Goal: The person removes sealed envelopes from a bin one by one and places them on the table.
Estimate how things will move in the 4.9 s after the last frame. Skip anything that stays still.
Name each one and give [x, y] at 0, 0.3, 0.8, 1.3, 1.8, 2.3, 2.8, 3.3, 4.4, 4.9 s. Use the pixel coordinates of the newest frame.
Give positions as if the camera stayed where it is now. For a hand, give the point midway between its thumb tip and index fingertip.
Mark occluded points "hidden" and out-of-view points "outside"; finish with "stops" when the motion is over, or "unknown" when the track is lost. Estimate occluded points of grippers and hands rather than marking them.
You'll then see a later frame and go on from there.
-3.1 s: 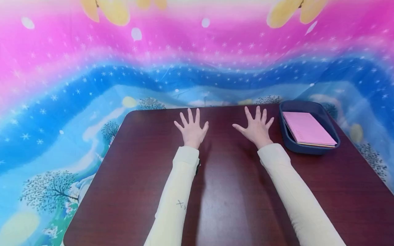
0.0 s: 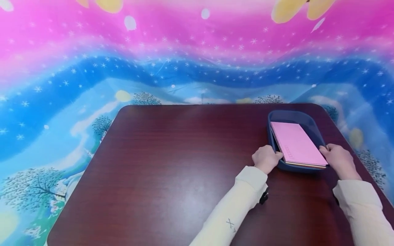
dark blue plastic bin: [297, 141] [289, 144] [264, 147] [237, 146] [225, 144] [220, 144] [219, 143] stops
pink envelope: [297, 143] [289, 145] [264, 148] [238, 146] [226, 144] [220, 144] [219, 145] [216, 144] [248, 124] [245, 123]
left hand: [278, 157] [266, 157] [241, 160] [218, 155] [204, 148] [200, 137] [197, 137] [194, 138] stops

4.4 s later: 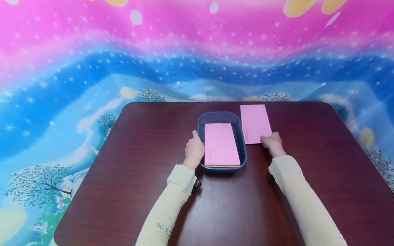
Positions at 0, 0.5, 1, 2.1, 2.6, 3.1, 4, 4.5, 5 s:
pink envelope: [222, 143] [222, 143] [222, 143] [222, 143] [221, 145] [224, 135] [266, 116] [286, 122] [285, 123]
right hand: [269, 139] [269, 137] [269, 136] [236, 152] [237, 161] [243, 150] [290, 131] [308, 133] [302, 138]

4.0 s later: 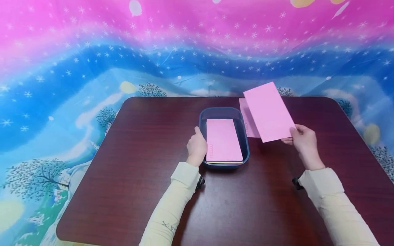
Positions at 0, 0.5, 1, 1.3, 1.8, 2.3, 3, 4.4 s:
pink envelope: [269, 112] [289, 118] [288, 118] stops
right hand: [294, 127] [311, 129] [306, 134] [304, 133] [303, 133] [303, 133] [270, 119] [241, 139]

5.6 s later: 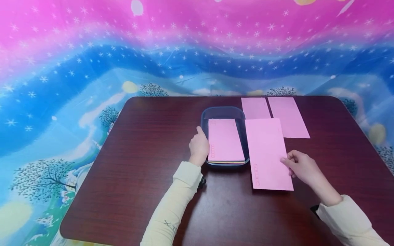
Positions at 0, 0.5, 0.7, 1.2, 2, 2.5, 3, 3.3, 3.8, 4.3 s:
pink envelope: [268, 153] [274, 166] [273, 168] [273, 169] [277, 170] stops
pink envelope: [225, 139] [225, 139] [225, 139] [225, 139] [225, 139] [225, 139] [225, 139] [225, 140] [228, 134] [244, 133]
right hand: [286, 161] [290, 174] [290, 176] [289, 178] [287, 172] [256, 145] [242, 145] [241, 145] [244, 144] [262, 141]

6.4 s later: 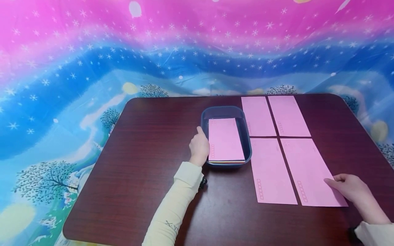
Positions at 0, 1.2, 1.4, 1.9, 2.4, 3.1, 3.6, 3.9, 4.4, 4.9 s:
pink envelope: [225, 139] [225, 139] [225, 139] [225, 139] [223, 141] [227, 137] [246, 129] [274, 129] [332, 131] hidden

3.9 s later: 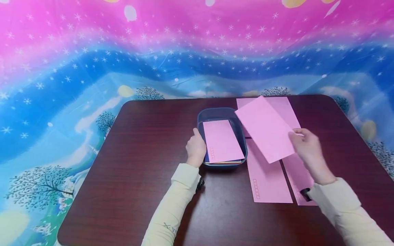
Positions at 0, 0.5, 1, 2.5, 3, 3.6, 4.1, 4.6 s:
pink envelope: [267, 129] [324, 130] hidden [326, 139] [329, 138] stops
left hand: [199, 134] [199, 134] [199, 134] [199, 133] [199, 133] [199, 133] [200, 130] [214, 147]
right hand: [294, 132] [349, 138] unknown

